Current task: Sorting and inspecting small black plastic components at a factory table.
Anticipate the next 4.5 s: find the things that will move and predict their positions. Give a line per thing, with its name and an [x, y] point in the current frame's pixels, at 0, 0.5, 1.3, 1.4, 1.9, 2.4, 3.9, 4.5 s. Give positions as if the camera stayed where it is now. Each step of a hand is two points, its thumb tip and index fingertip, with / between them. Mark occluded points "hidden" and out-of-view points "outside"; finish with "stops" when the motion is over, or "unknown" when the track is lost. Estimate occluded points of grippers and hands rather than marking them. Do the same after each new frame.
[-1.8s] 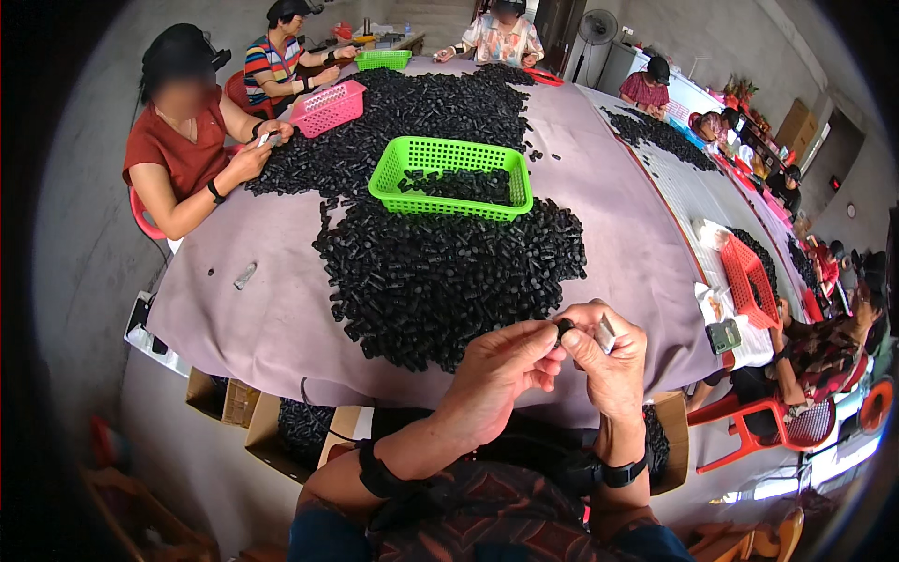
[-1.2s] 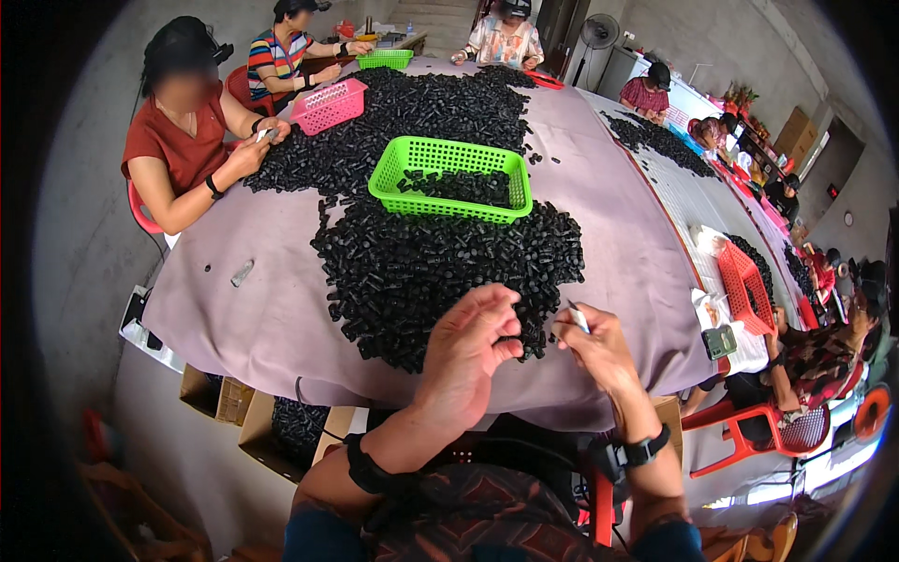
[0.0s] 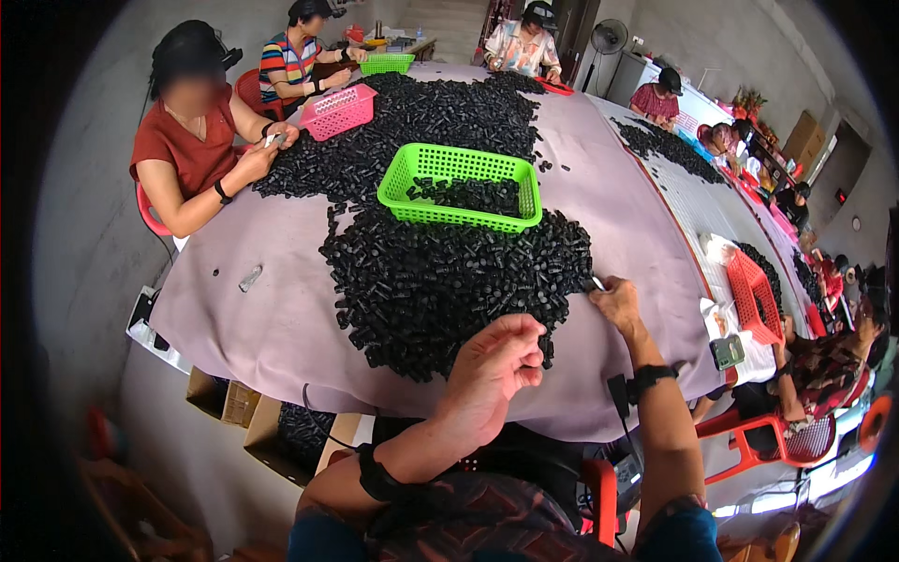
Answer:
small white-handled blade: [597, 282] [585, 324] [601, 352] [605, 354] [608, 361] [615, 346] [597, 327] [613, 349]
small black plastic component: hidden [556, 329] [568, 348] stops
left hand: [532, 333]/[538, 329] [543, 339]/[546, 332] [548, 349]/[560, 342] [549, 349]/[564, 344] [549, 358]/[570, 350] [553, 351]/[570, 345] [548, 348]/[566, 348] [555, 351]/[570, 342]
right hand: [597, 294]/[600, 292] [565, 331]/[566, 326] [557, 361]/[565, 341] [560, 360]/[567, 343] [563, 363]/[568, 344] [572, 343]/[571, 334] [587, 334]/[589, 332] [570, 348]/[572, 333]

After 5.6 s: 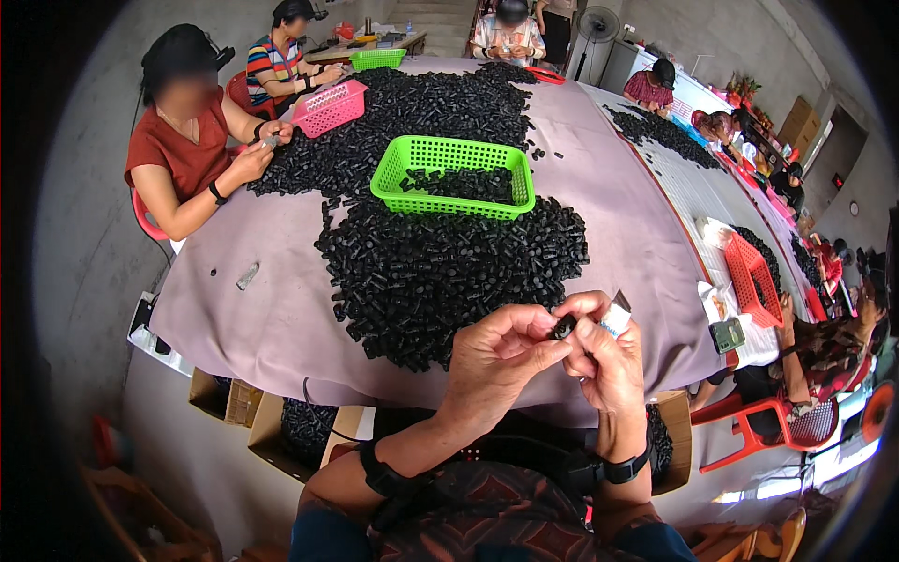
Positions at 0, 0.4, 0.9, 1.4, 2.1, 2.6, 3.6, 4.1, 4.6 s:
small white-handled blade: [615, 316] [611, 324] [571, 335] [565, 333] [639, 303] [605, 337] [613, 334] [614, 323] [608, 332]
small black plastic component: [563, 326] [565, 325] [549, 317] [547, 316] [563, 322] [570, 328] [574, 329] stops
left hand: [560, 348]/[553, 322] [555, 340]/[562, 324] [531, 323]/[546, 310] [528, 319]/[545, 310] [545, 330]/[561, 321] [551, 339]/[571, 329] [561, 333]/[577, 339] [564, 325]/[580, 325] [562, 326]/[578, 326]
right hand: [581, 319]/[567, 314] [571, 325]/[564, 310] [575, 337]/[570, 334] [557, 341]/[565, 330] [658, 304]/[625, 306] [564, 338]/[567, 321] [575, 333]/[576, 333] [578, 317]/[578, 321] [570, 326]/[576, 323]

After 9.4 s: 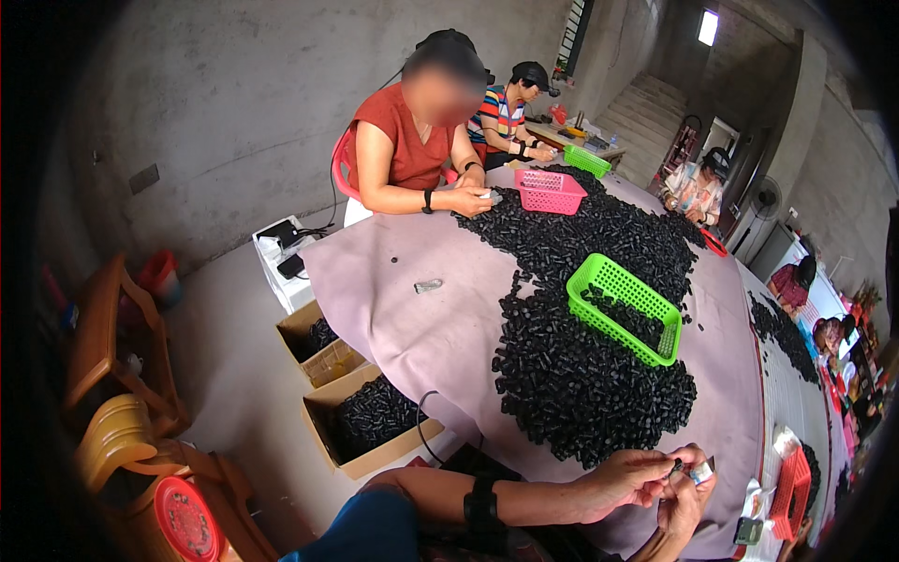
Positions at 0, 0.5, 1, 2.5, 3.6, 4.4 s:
small white-handled blade: [701, 472] [700, 472] [701, 472] [692, 470] [664, 458] [710, 441]
small black plastic component: [677, 464] [677, 463] [676, 464] [666, 460] [660, 441] [665, 462]
left hand: [669, 460]/[673, 472] [668, 463]/[674, 473] [667, 457]/[669, 472] [658, 454]/[666, 464] [650, 434]/[661, 440] [658, 458]/[665, 466]
right hand: [676, 473]/[675, 462] [677, 468]/[676, 465] [675, 472]/[676, 461] [667, 460]/[666, 452] [653, 461]/[658, 452] [701, 448]/[695, 450]

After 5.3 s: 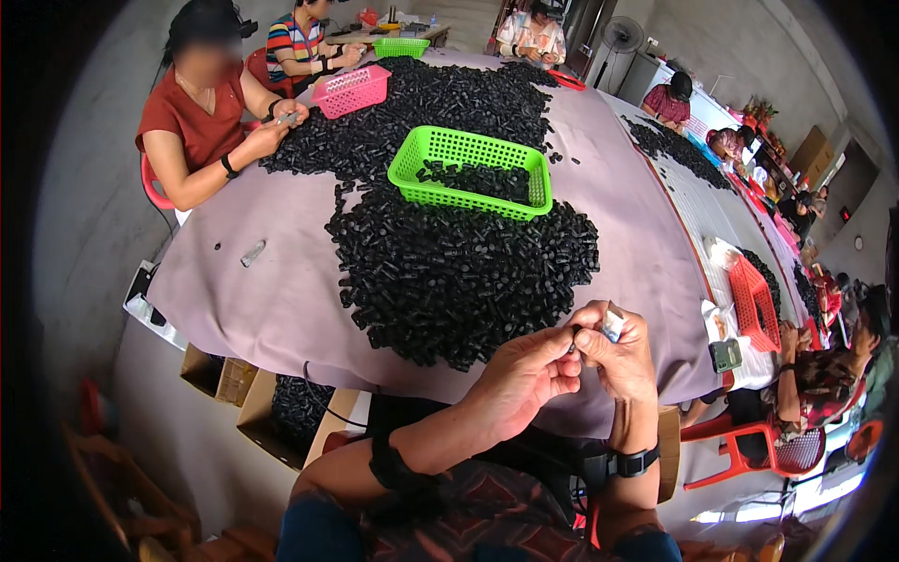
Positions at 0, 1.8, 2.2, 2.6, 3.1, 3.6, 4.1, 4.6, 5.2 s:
small white-handled blade: [612, 325] [597, 287] [624, 346] [618, 360] [630, 362] [626, 364] [631, 330] [575, 338] [577, 340]
small black plastic component: [576, 334] [565, 279] [584, 332] [583, 344] [590, 352] [590, 353] [576, 328] [559, 317] [563, 321]
left hand: [562, 332]/[578, 337] [551, 307]/[553, 294] [568, 349]/[575, 319] [563, 348]/[583, 336] [569, 356]/[589, 361] [567, 355]/[590, 349] [552, 335]/[571, 329] [537, 319]/[557, 317] [544, 321]/[563, 321]
right hand: [580, 328]/[578, 326] [567, 292]/[565, 287] [576, 345]/[580, 340] [570, 361]/[584, 332] [579, 365]/[586, 344] [577, 366]/[585, 343] [605, 333]/[596, 313] [561, 350]/[569, 330] [564, 348]/[571, 334]

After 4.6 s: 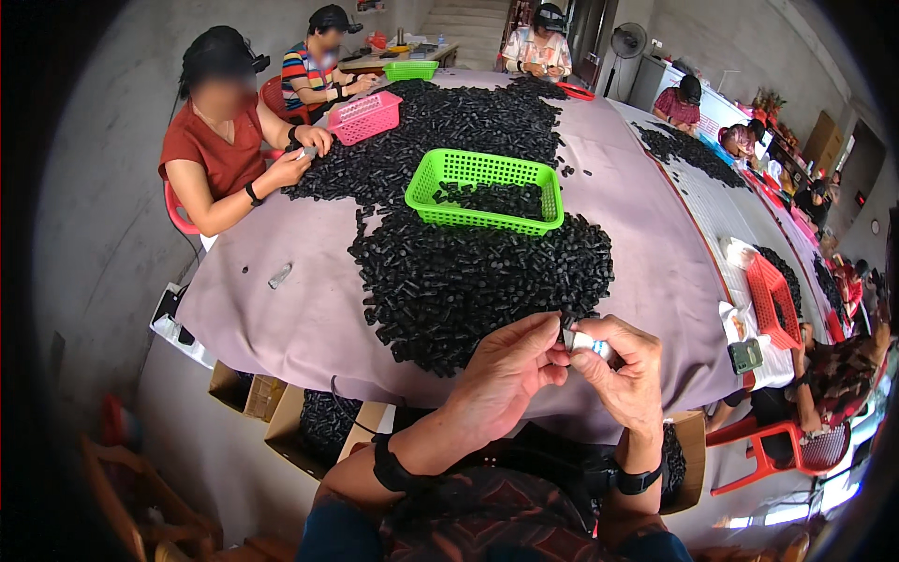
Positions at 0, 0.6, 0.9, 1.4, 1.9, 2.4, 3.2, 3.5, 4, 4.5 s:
small white-handled blade: [583, 341] [584, 343] [622, 321] [612, 349] [631, 333] [649, 296] [611, 292] [598, 310] [617, 301] [615, 325]
small black plastic component: [566, 322] [570, 326] [586, 341] [582, 337] [586, 341] hidden hidden hidden hidden hidden
left hand: [546, 325]/[565, 322] [552, 326]/[570, 326] [569, 342]/[587, 345] [561, 333]/[580, 341] [569, 338]/[587, 347] [603, 375]/[608, 395] [621, 413]/[627, 415] [617, 420]/[625, 410] [569, 347]/[574, 336] [562, 330]/[569, 317]
right hand: [570, 353]/[577, 334] [572, 351]/[579, 338] [616, 329]/[613, 326] [573, 351]/[579, 326] [590, 332]/[589, 327] [624, 294]/[629, 299] [606, 301]/[606, 300] [604, 321]/[598, 309] [599, 317]/[600, 308] [583, 334]/[583, 324]

